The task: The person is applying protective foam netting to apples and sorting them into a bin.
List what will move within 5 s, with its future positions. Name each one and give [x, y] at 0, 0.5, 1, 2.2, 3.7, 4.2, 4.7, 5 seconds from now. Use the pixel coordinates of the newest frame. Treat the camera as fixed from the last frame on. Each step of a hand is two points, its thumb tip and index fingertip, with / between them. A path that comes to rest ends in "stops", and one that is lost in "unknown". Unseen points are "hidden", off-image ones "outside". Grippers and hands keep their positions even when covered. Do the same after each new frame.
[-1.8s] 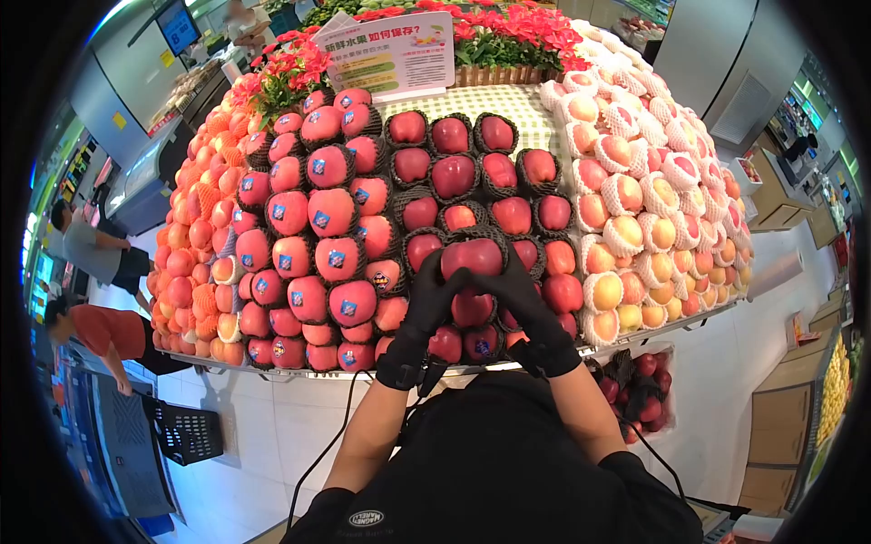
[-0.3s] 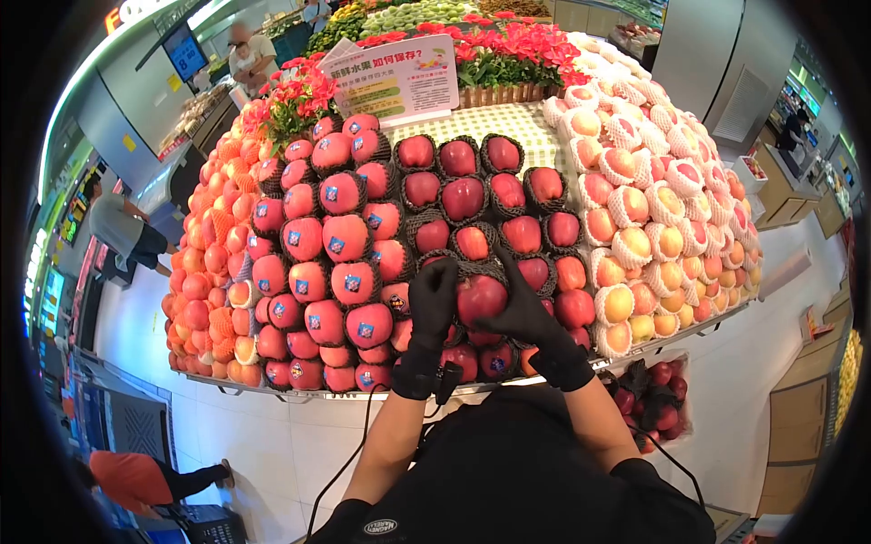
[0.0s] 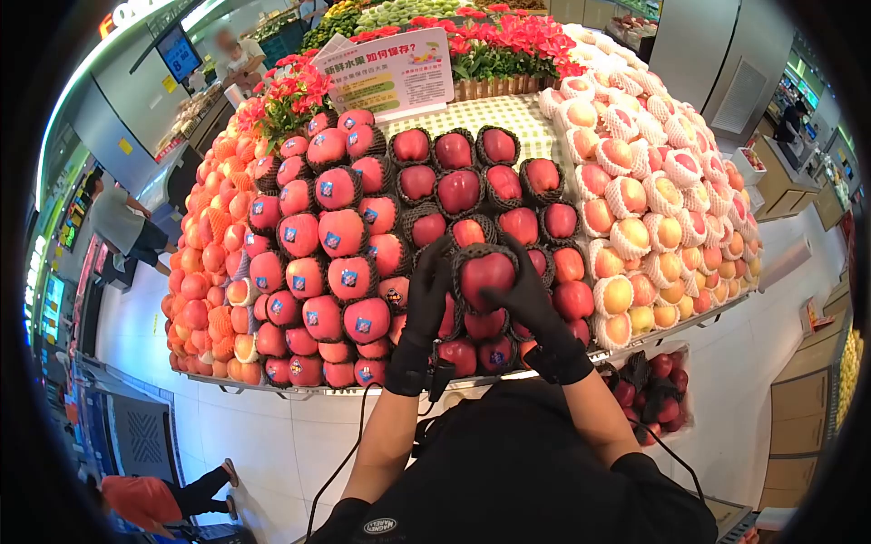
dark red apple: [486, 279] [465, 269] [480, 264] [490, 301] [536, 127] [531, 144] [547, 144] [545, 145]
black foam net sleeve: [485, 254] [463, 245] [468, 261] [499, 299] [534, 135] [526, 148] stops
left hand: [451, 263]/[446, 240] [451, 281]/[454, 264] [497, 287]/[450, 250] [508, 335]/[486, 265] [460, 317]/[431, 275] [465, 323]/[440, 283] [463, 321]/[435, 281] [451, 318]/[427, 281]
right hand: [480, 292]/[504, 231] [511, 257]/[510, 237] [465, 288]/[496, 230] [507, 284]/[483, 255] [527, 118]/[551, 109] [521, 140]/[536, 128] [553, 129]/[553, 130] [552, 132]/[552, 132]

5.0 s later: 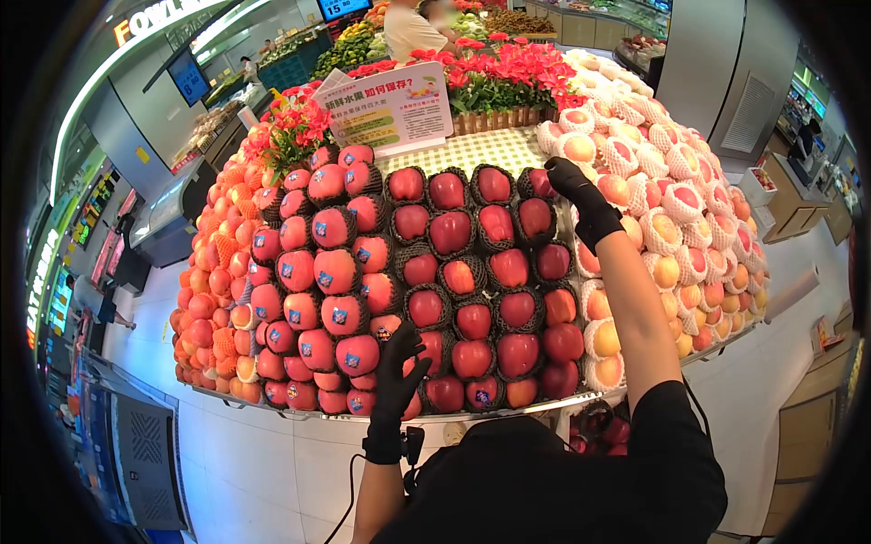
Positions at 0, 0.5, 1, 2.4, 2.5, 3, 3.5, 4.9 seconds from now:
left hand: [429, 363]/[408, 326] [390, 350]/[397, 352] [410, 354]/[413, 374] [451, 372]/[458, 391] [463, 374]/[463, 397] [504, 384]/[505, 403] [515, 391]/[520, 396] [500, 429]/[504, 429]
right hand: [546, 170]/[547, 169] [550, 242]/[551, 253] [546, 348]/[541, 354] [584, 433]/[583, 439] [586, 443]/[586, 446] [603, 465]/[601, 472] [616, 461]/[618, 458] [605, 431]/[625, 425]

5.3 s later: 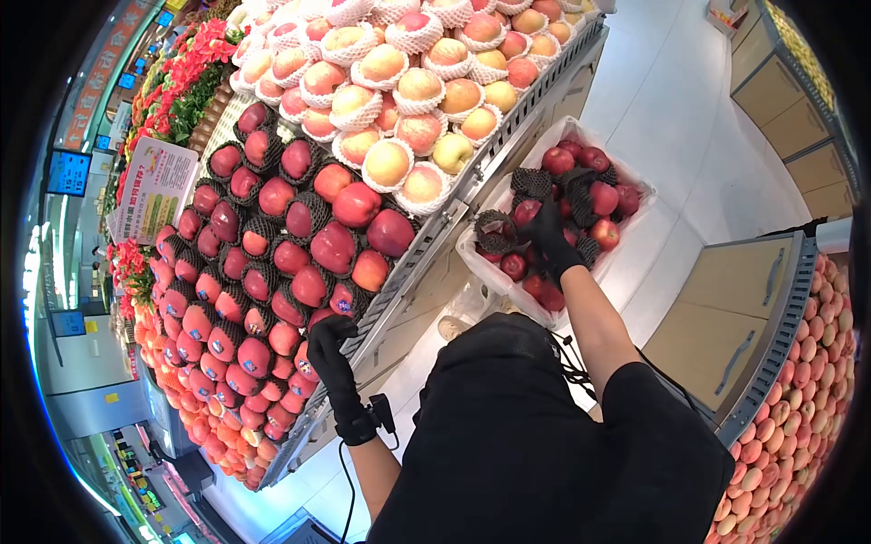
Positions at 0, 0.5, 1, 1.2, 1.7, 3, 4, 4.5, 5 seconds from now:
dark red apple: [528, 214] [544, 184] [465, 189] [417, 214] [351, 269] [314, 287] [233, 318] [208, 334] [203, 344]
left hand: [320, 328]/[339, 322] [309, 320]/[320, 319] [310, 333]/[329, 322] [329, 319]/[334, 308] [362, 300]/[334, 270] [314, 309]/[297, 285] [253, 334]/[227, 319] [226, 348]/[195, 323] [224, 358]/[193, 330]
right hand: [516, 219]/[536, 197] [535, 192]/[551, 169] [473, 182]/[466, 172] [417, 213]/[411, 194] [358, 259]/[351, 242] [323, 265]/[316, 254] [234, 313]/[238, 299] [223, 322]/[207, 310] [205, 333]/[200, 320]

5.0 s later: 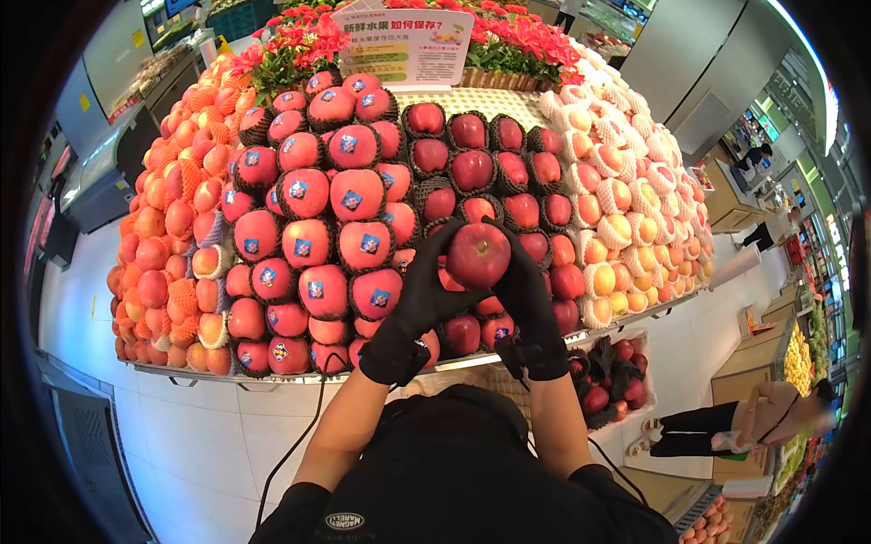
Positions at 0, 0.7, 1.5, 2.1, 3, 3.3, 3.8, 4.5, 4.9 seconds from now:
dark red apple: [478, 256] [495, 253] [485, 249] [474, 244] [474, 266] [469, 267] [441, 262] [471, 266] [512, 274]
left hand: [487, 295]/[464, 226] [483, 291]/[466, 234] [459, 254]/[459, 236] [457, 256]/[457, 235] [495, 306]/[468, 235] [485, 301]/[465, 240] [471, 298]/[432, 244] [482, 289]/[473, 252] [526, 307]/[505, 251]
right hand: [499, 254]/[485, 231] [525, 241]/[508, 221] [523, 249]/[500, 234] [511, 243]/[495, 229] [465, 305]/[501, 234] [463, 303]/[494, 237] [480, 294]/[476, 266] [527, 302]/[518, 288] [576, 308]/[566, 306]

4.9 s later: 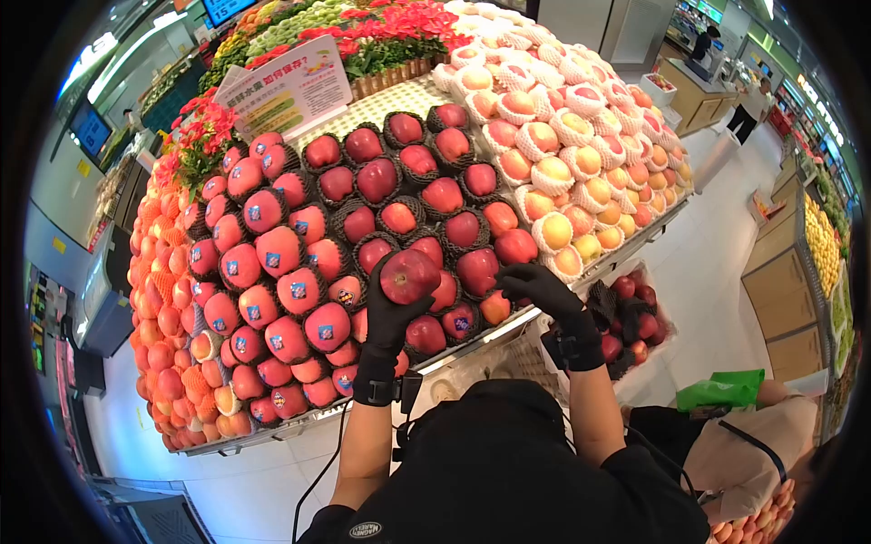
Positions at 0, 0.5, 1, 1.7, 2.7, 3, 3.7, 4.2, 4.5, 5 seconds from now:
dark red apple: [410, 276] [457, 268] [469, 267] [446, 270] [425, 278] [425, 267] [442, 260] [446, 256] [458, 254] [453, 256]
black foam net sleeve: hidden [581, 318] [571, 320] [599, 293] [458, 238] [454, 251] [442, 231] stops
left hand: [434, 303]/[398, 256] [480, 293]/[448, 249] [489, 289]/[459, 251] [460, 285]/[444, 262] [412, 286]/[414, 265] [430, 272]/[425, 257] [460, 267]/[435, 246] [460, 264]/[435, 244] [453, 273]/[426, 250] [447, 276]/[428, 245]
right hand: [504, 282]/[499, 281] [605, 290]/[600, 297] [580, 327]/[581, 325] [611, 294]/[609, 292] [478, 253]/[467, 226] [462, 265]/[450, 235] [476, 246]/[467, 231] [463, 258]/[462, 222] [462, 262]/[475, 218] [459, 264]/[460, 231]

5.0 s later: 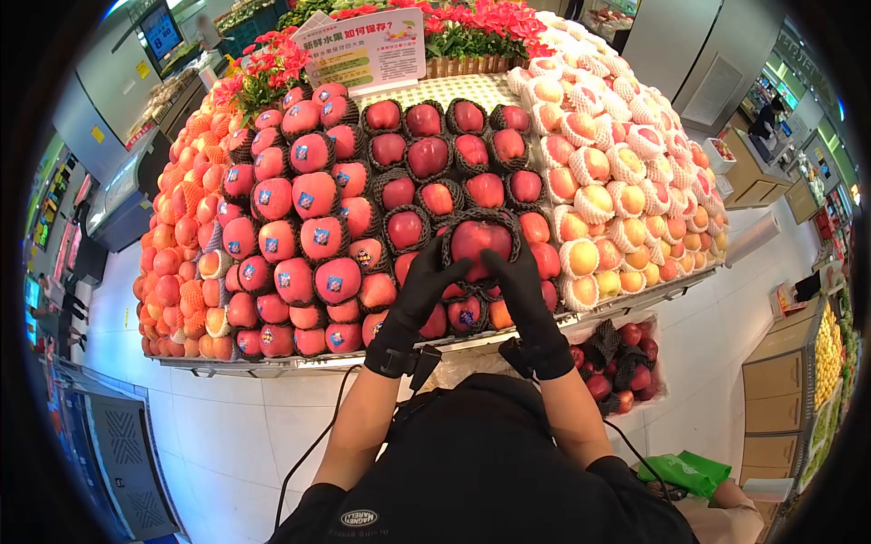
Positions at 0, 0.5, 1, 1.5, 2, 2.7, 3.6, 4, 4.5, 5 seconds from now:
dark red apple: [480, 246] [458, 249] [439, 247] [421, 242] [442, 227] [547, 103] [496, 92] stops
black foam net sleeve: [482, 220] [460, 221] [436, 222] [416, 230] [430, 230] [533, 105] [491, 97] stops
left hand: [469, 263]/[460, 230] [451, 257]/[450, 237] [448, 260]/[434, 223] [435, 267]/[426, 230] [396, 244]/[401, 225] [388, 235]/[389, 225] [401, 251]/[389, 240] [394, 252]/[385, 241] [388, 253]/[382, 242] [377, 250]/[385, 245]
right hand: [484, 254]/[494, 225] [489, 249]/[492, 226] [450, 288]/[449, 201] [427, 280]/[402, 233] [456, 256]/[431, 204] [541, 119]/[539, 83] [494, 107]/[486, 87] [494, 106]/[483, 83] [494, 104]/[486, 85] [513, 90]/[512, 84]

